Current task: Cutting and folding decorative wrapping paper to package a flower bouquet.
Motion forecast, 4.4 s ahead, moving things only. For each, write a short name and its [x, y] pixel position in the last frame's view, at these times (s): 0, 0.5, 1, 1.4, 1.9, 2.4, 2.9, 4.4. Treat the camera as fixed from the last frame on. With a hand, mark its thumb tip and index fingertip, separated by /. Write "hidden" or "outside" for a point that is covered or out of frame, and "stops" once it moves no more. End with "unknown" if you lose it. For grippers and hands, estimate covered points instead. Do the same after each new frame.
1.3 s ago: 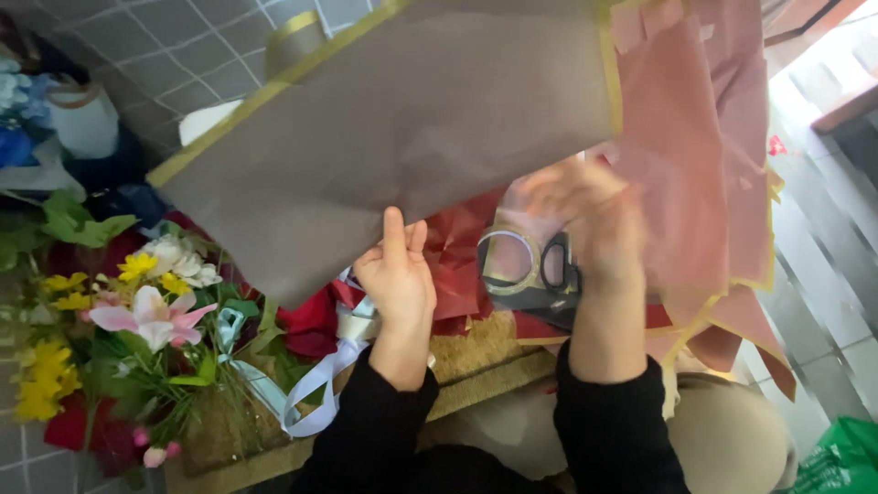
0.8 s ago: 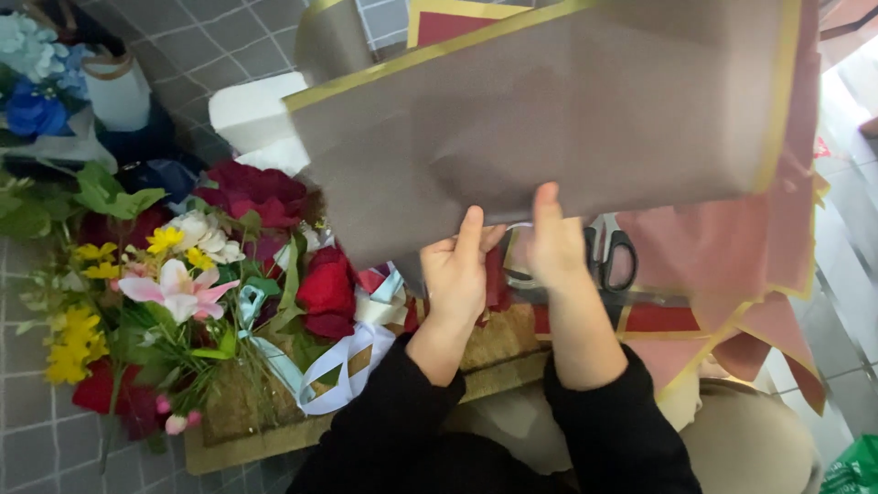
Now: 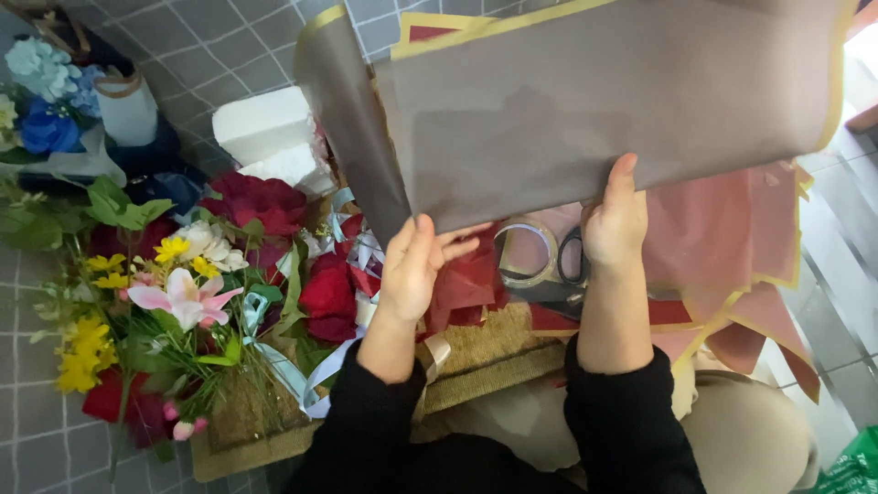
grey wrapping paper sheet with gold border: [604, 103] [571, 135] [540, 159] [485, 134] [422, 110] [410, 112] [391, 110] [600, 189]
left hand: [409, 219]/[444, 198] [469, 292]/[475, 333] [463, 327]/[468, 276] [460, 263]/[474, 261] [434, 262]/[435, 238] [456, 266]/[443, 246] [460, 268]/[448, 254] [474, 294]/[469, 291]
right hand: [643, 162]/[612, 131] [630, 172]/[600, 143] [582, 186]/[557, 161] [512, 261]/[502, 227] [471, 238]/[469, 269] [468, 256]/[449, 249] [463, 249]/[444, 256] [753, 185]/[742, 158]

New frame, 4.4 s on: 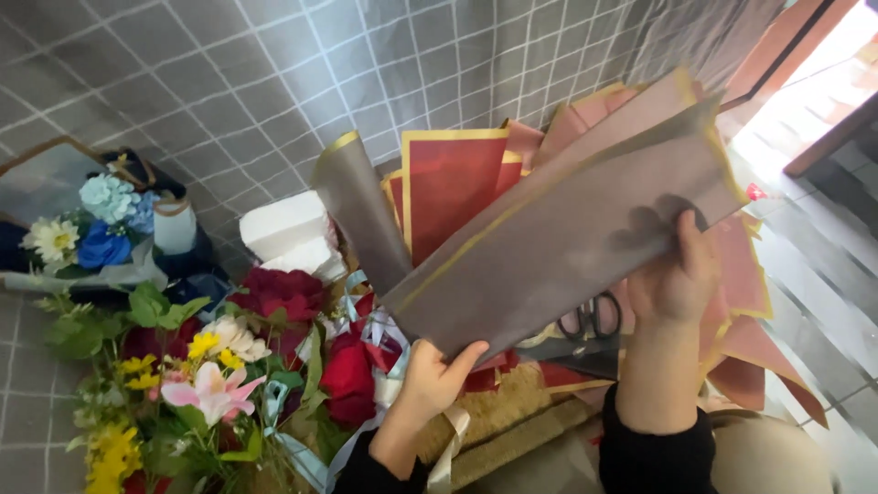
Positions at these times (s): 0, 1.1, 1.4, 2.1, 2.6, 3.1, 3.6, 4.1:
grey wrapping paper sheet with gold border: [569, 240] [518, 266] [508, 301] [497, 306] [521, 309] [527, 304] [511, 303] [506, 298]
left hand: [478, 349]/[473, 347] [418, 354]/[416, 349] [402, 367]/[397, 351] [396, 372]/[393, 362] [391, 378]/[380, 390] [396, 391]/[381, 397] [393, 375]/[381, 389] [396, 372]/[381, 390]
right hand: [690, 220]/[677, 200] [694, 252]/[702, 221] [666, 258]/[667, 232] [662, 260]/[656, 227] [666, 248]/[664, 220] [666, 230]/[663, 204] [650, 231]/[651, 207] [644, 227]/[646, 204]

